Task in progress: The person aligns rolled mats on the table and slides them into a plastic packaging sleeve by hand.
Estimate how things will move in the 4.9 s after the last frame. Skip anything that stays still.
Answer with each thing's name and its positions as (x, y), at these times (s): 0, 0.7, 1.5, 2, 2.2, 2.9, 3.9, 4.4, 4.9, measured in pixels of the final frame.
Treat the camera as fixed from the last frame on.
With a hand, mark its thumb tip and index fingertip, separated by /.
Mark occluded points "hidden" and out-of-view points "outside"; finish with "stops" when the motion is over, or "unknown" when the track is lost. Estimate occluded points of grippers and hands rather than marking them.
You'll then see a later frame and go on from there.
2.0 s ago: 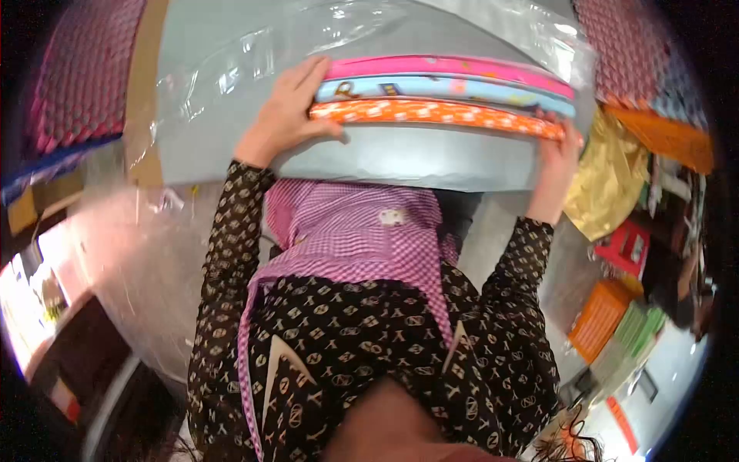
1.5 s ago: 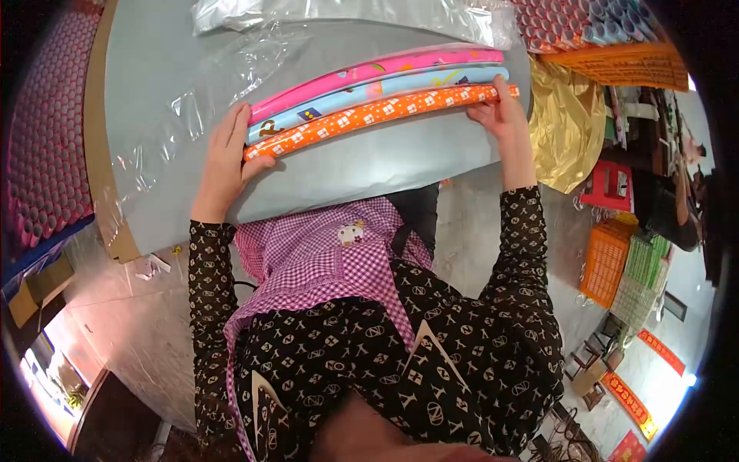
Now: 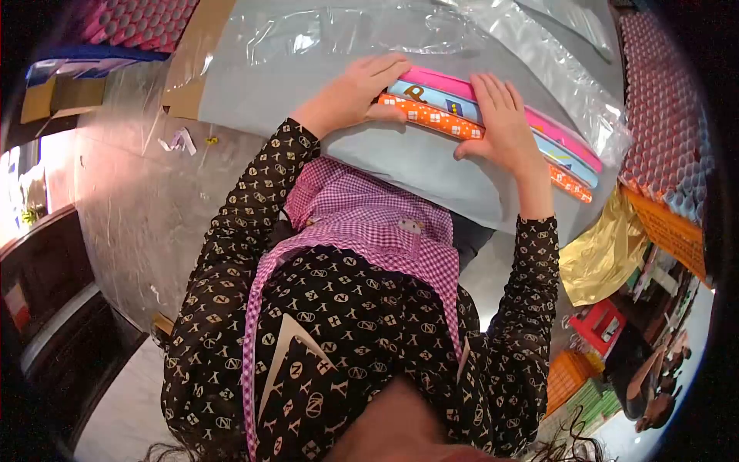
bundle of three rolled mats (pink, blue, orange): (499, 127) (498, 122) (506, 129) (505, 126) (505, 126) (505, 124) (522, 134) (512, 133) (520, 138)
clear plastic sleeve: (312, 37) (312, 37) (312, 37) (312, 37) (312, 37) (312, 37) (312, 37) (312, 37) (307, 19)
left hand: (401, 119)/(409, 64) (386, 76)/(376, 40) (129, 392)/(367, 421) outside outside outside (425, 142)/(449, 82) (440, 92)/(431, 49) (431, 20)/(417, 18)

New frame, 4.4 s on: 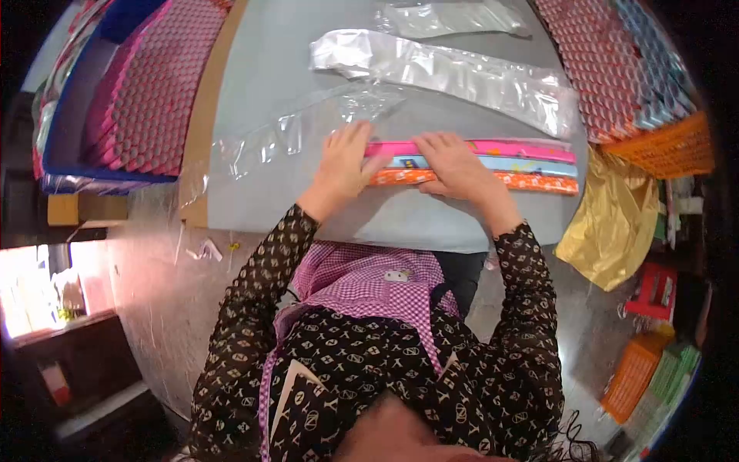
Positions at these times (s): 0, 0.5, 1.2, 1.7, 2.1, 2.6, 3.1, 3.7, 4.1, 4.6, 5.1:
bundle of three rolled mats (pink, blue, orange): (462, 164) (471, 164) (470, 155) (471, 153) (472, 151) (473, 154) (467, 162) (453, 156) (453, 156) (462, 153) (451, 152)
clear plastic sleeve: (289, 133) (282, 130) (265, 144) (268, 145) (265, 151) (261, 157) (261, 157) (272, 161) (269, 162) (268, 165) (276, 165)
left hand: (387, 159)/(368, 127) (365, 101)/(356, 104) (345, 141)/(327, 137) (344, 137)/(339, 134) (346, 151)/(344, 137) (359, 157)/(356, 135) (359, 159)/(354, 132) (352, 164)/(345, 140) (347, 172)/(331, 132) (356, 179)/(360, 138) (378, 188)/(376, 143)
right hand: (425, 187)/(416, 139) (429, 186)/(421, 137) (436, 176)/(427, 126) (434, 173)/(425, 129) (433, 169)/(424, 125) (429, 170)/(422, 128) (415, 176)/(405, 134) (409, 175)/(398, 136) (410, 175)/(401, 134) (409, 175)/(402, 135) (395, 181)/(385, 139)

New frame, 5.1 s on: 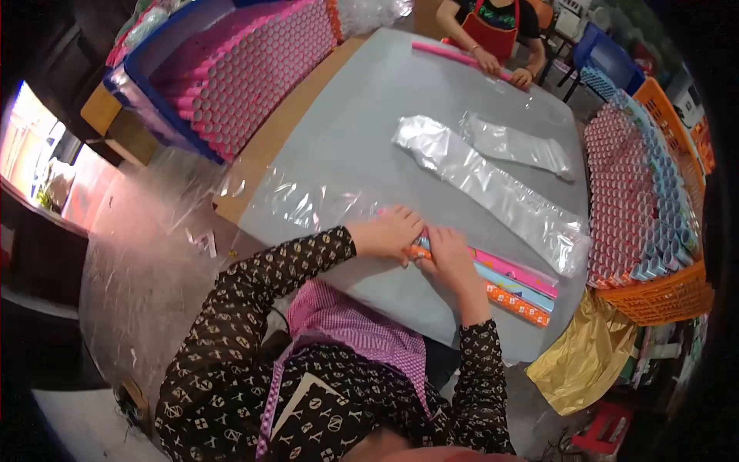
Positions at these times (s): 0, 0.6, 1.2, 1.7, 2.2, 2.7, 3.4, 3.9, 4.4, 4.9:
bundle of three rolled mats (pink, blue, orange): (473, 260) (446, 255) (449, 258) (429, 245) (409, 241) (418, 246) (391, 230) (375, 220) (387, 228) (377, 222)
clear plastic sleeve: (323, 206) (308, 206) (319, 208) (321, 204) (328, 201) (353, 212) (339, 202) (331, 197) (359, 213) (345, 204)
left hand: (402, 266)/(418, 228) (402, 266)/(414, 231) (410, 273)/(425, 235) (429, 280)/(437, 246) (437, 285)/(447, 251) (431, 285)/(453, 244) (437, 287)/(450, 254) (446, 284)/(450, 257) (437, 287)/(460, 243) (420, 278)/(431, 241)
right hand: (420, 266)/(428, 229) (505, 314)/(522, 270) (495, 306)/(511, 271) (472, 293)/(489, 260) (452, 288)/(473, 253) (485, 311)/(504, 272) (465, 299)/(484, 264) (449, 287)/(467, 251) (460, 298)/(480, 259) (456, 297)/(474, 260)

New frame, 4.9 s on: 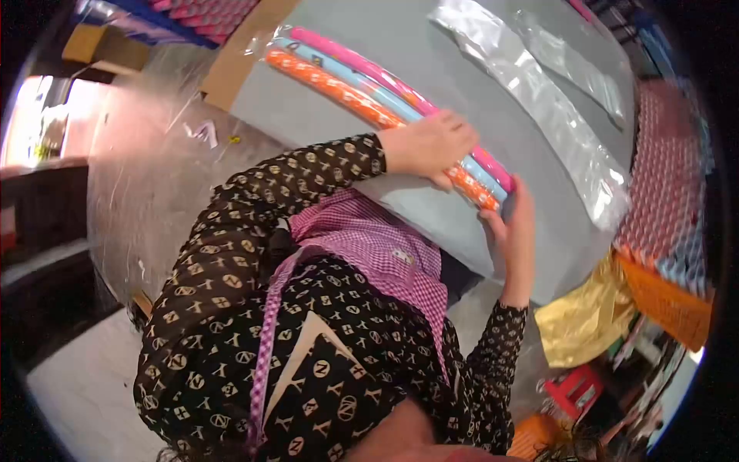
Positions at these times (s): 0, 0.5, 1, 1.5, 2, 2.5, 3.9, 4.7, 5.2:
bundle of three rolled mats (pink, blue, orange): (398, 106) (387, 97) (384, 93) (392, 103) (379, 94) (374, 92) (373, 90) (382, 92) (367, 90)
clear plastic sleeve: (358, 81) (355, 80) (370, 85) (392, 103) (379, 94) (375, 92) (382, 95) (402, 106) (387, 100)
left hand: (445, 182)/(464, 140) (460, 192)/(486, 148) (473, 195)/(490, 161) (433, 177)/(465, 128) (434, 175)/(461, 125) (446, 187)/(472, 136) (449, 189)/(472, 145) (453, 182)/(480, 127) (447, 188)/(475, 133)
right hand: (483, 214)/(512, 176) (480, 203)/(507, 167) (474, 193)/(500, 157) (488, 199)/(521, 169) (503, 187)/(507, 175) (516, 189)/(512, 172) (484, 192)/(502, 174) (518, 205)/(519, 198) (492, 201)/(491, 199)

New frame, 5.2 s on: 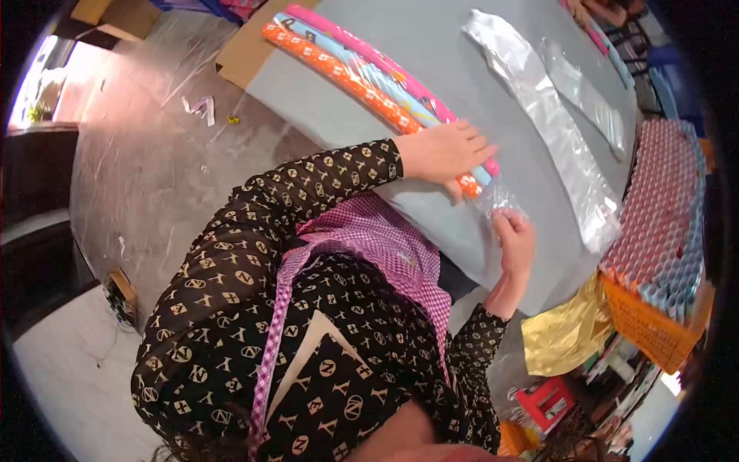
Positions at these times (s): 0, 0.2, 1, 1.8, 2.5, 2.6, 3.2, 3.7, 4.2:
bundle of three rolled mats (pink, blue, orange): (387, 89) (386, 87) (393, 95) (385, 92) (393, 96) (395, 96) (411, 106) (405, 104) (385, 93)
left hand: (454, 199)/(490, 148) (450, 202)/(489, 151) (451, 209)/(489, 158) (451, 212)/(487, 163) (441, 156)/(450, 122) stops
right hand: (495, 216)/(493, 213) (507, 209)/(504, 209) (478, 203)/(478, 209) (490, 193)/(492, 185) (491, 198)/(495, 189) (490, 199)/(495, 191) (494, 191)/(498, 187) (494, 181)/(498, 183) (494, 181)/(497, 183)

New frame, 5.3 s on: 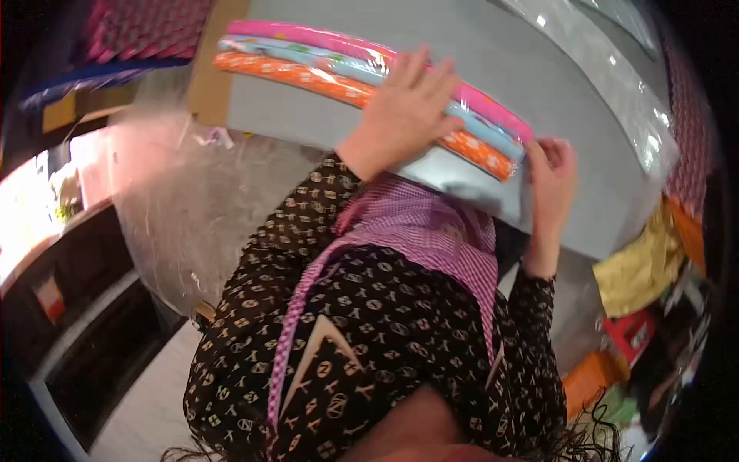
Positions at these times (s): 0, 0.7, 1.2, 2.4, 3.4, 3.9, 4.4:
bundle of three rolled mats (pink, blue, orange): (375, 79) (353, 74) (351, 72) (346, 66) (354, 69) (369, 77) (348, 70)
clear plastic sleeve: (387, 83) (366, 77) (368, 75) (364, 69) (367, 72) (380, 81) (364, 73)
right hand: (530, 140)/(537, 140) (502, 140)/(516, 127) (507, 140)/(521, 136) (506, 145)/(521, 140) (507, 143)/(519, 142) (504, 145)/(518, 139) (499, 169)/(517, 149)

